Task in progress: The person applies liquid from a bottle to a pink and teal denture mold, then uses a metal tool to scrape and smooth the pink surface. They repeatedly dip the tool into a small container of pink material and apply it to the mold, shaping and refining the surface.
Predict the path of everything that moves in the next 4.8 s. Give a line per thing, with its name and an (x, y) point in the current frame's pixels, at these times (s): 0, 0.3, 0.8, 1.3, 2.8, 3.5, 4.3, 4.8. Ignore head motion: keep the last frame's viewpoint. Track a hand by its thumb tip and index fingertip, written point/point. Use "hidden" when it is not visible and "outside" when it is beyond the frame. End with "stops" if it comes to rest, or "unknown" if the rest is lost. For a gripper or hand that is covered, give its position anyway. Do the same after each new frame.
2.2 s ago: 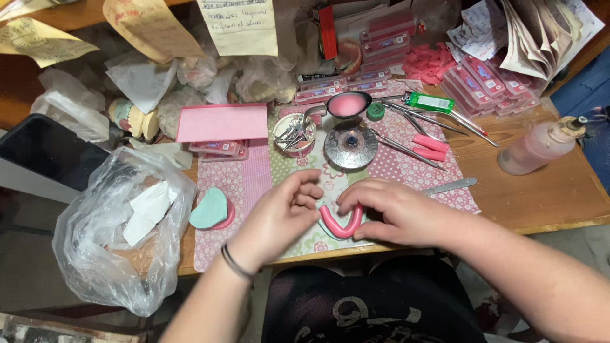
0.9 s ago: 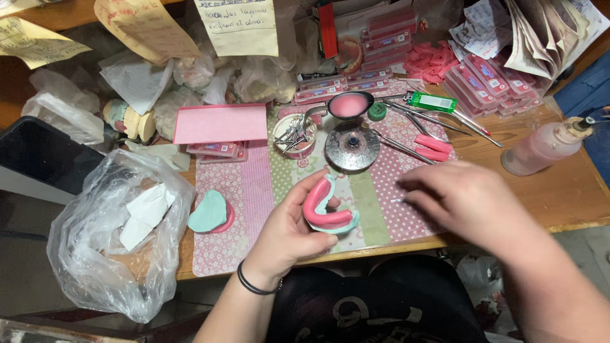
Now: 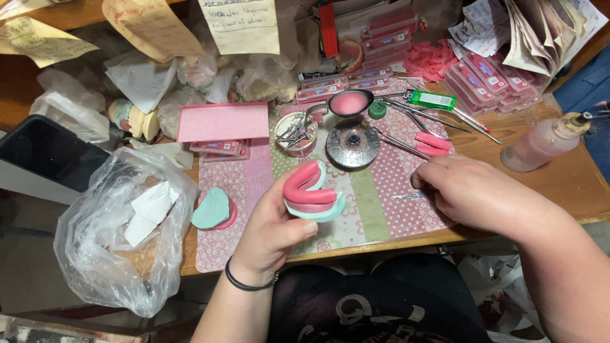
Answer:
U-shaped teal lower dental cast with pink wax rim: (313, 194) (312, 189) (334, 194) (335, 189) (316, 176) (317, 177) (316, 179) (306, 176)
plastic alcohol torch bottle: (540, 145) (540, 145) (540, 145) (540, 145) (372, 204) (369, 198) (386, 187) (365, 204)
flat metal scalpel: (419, 195) (416, 196) (454, 193) stops
left hand: (314, 227)/(314, 164) (320, 221)/(305, 162) (354, 219)/(314, 164) (345, 218)/(314, 165) (325, 205)/(293, 161) (316, 204)/(298, 160) (312, 211)/(297, 161) (337, 193)/(276, 172)
right hand: (442, 198)/(428, 195) (440, 199)/(427, 193) (363, 200)/(357, 167) (366, 186)/(356, 165) (345, 228)/(370, 181) (344, 220)/(366, 179) (360, 210)/(385, 168) (339, 223)/(363, 184)

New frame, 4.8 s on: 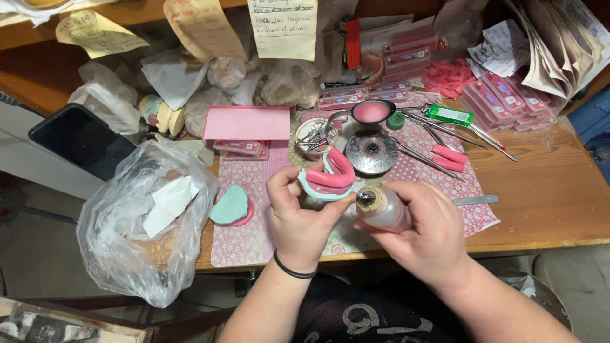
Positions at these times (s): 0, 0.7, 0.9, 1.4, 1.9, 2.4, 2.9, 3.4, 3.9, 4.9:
U-shaped teal lower dental cast with pink wax rim: (328, 178) (329, 175) (328, 174) (327, 174) (324, 176) (325, 174) (317, 177) (297, 172) (218, 189) (200, 211)
teal upper dental cast with pink wax rim and palate: (232, 207) (232, 207) (232, 207) (232, 207) (232, 207) (232, 207) (232, 207) (232, 207) (232, 207) (321, 191)
plastic alcohol torch bottle: (383, 209) (370, 203) (383, 201) (380, 199) (387, 193) (394, 187) (544, 161) (524, 160) hidden hidden
left hand: (356, 196)/(299, 172) (351, 192)/(302, 171) (355, 191)/(302, 172) (353, 190)/(298, 171) (352, 194)/(298, 167) (349, 196)/(301, 163) (333, 202)/(293, 169) (309, 192)/(276, 160) (224, 203)/(189, 171) (208, 229)/(172, 202)
right hand: (357, 225)/(383, 189) (355, 215)/(373, 186) (366, 216)/(385, 186) (366, 213)/(384, 185) (368, 204)/(383, 179) (370, 203)/(390, 171) (519, 173)/(548, 143) (516, 173)/(587, 133) (278, 226)/(269, 206) (322, 178)/(316, 176)

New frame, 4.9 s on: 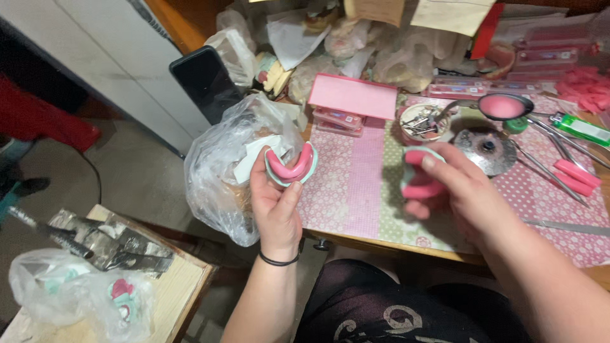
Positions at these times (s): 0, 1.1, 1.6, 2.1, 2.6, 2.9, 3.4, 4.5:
U-shaped teal lower dental cast with pink wax rim: (291, 166) (277, 158) (276, 157) (325, 168) (344, 176) (332, 179) stops
teal upper dental cast with pink wax rim and palate: (423, 173) (467, 198) stops
left hand: (297, 185)/(266, 152) (265, 175)/(248, 137) (270, 170)/(252, 140) (320, 190)/(332, 151) (330, 192)/(342, 170) (315, 196)/(333, 184) (309, 193)/(330, 185) (309, 198)/(326, 183)
right hand: (422, 162)/(411, 159) (319, 213)/(352, 158) (326, 291)/(307, 283) (369, 175)/(361, 155) (372, 178)/(353, 162) (372, 182)/(338, 166) (371, 187)/(338, 172) (374, 180)/(340, 160)

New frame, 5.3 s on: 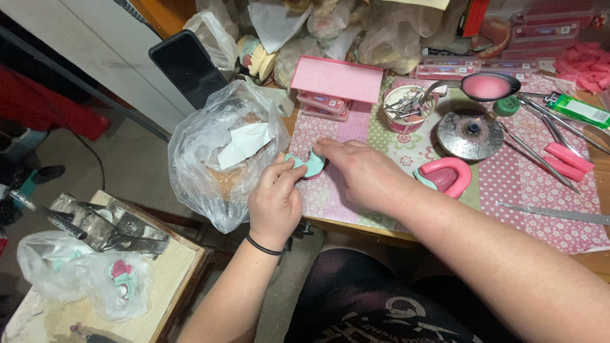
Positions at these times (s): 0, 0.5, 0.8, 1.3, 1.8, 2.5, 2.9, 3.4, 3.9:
U-shaped teal lower dental cast with pink wax rim: (307, 165) (318, 158) stops
round metal alcohol burner: (470, 134) (470, 134) (470, 134) (477, 135) (477, 135) (477, 144) stops
small cup of metal burs: (407, 108) (407, 108) (407, 108) (407, 108) (426, 112) (418, 122) stops
metal ladle of pink wax: (489, 87) (489, 87) (489, 87) (489, 87) (493, 88) (496, 99) stops
stack of tooth cases topped with pink wax sheet: (336, 81) (336, 81) (336, 81) (336, 81) (336, 81) (336, 81) (358, 79) (342, 70) (339, 69)
left hand: (286, 185)/(305, 171) (296, 194)/(311, 176) (403, 204)/(407, 178) (454, 213)/(477, 152) (431, 139)/(459, 60) (397, 112)/(428, 54) (342, 104)/(352, 64) (323, 104)/(325, 67) (326, 118)/(325, 117)
right hand: (349, 172)/(316, 151) (379, 186)/(346, 151) (526, 176)/(529, 157) (487, 168)/(499, 111) (473, 172)/(499, 115) (480, 186)/(502, 125) (485, 184)/(514, 110) (488, 180)/(512, 107) (490, 174)/(509, 110)

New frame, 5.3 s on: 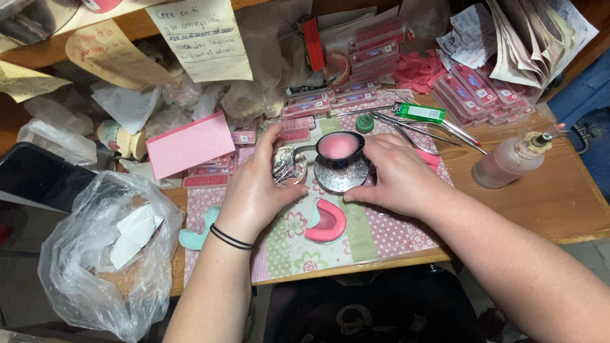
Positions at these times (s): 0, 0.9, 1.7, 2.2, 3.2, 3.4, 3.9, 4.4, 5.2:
teal upper dental cast with pink wax rim and palate: (325, 221) (318, 221) (311, 224) (307, 221) (311, 213) (315, 215) (316, 212) stops
metal wax spatula: hidden (392, 163) (398, 170) (400, 174) (388, 192) (398, 168) (391, 168) stops
left hand: (302, 195)/(278, 125) (337, 244)/(313, 196) (325, 249)/(303, 205) (317, 244)/(294, 203) (321, 225)/(315, 200) (327, 223)/(318, 198) (317, 217)/(312, 200) (321, 224)/(306, 195) (315, 218)/(311, 195)
right hand: (350, 199)/(358, 155) (414, 180)/(415, 177) (403, 169)/(413, 171) (412, 173)/(416, 175) (367, 195)/(353, 187) (379, 162)/(364, 157) (383, 164)/(376, 161) (389, 161)/(376, 162) (391, 158)/(376, 158)

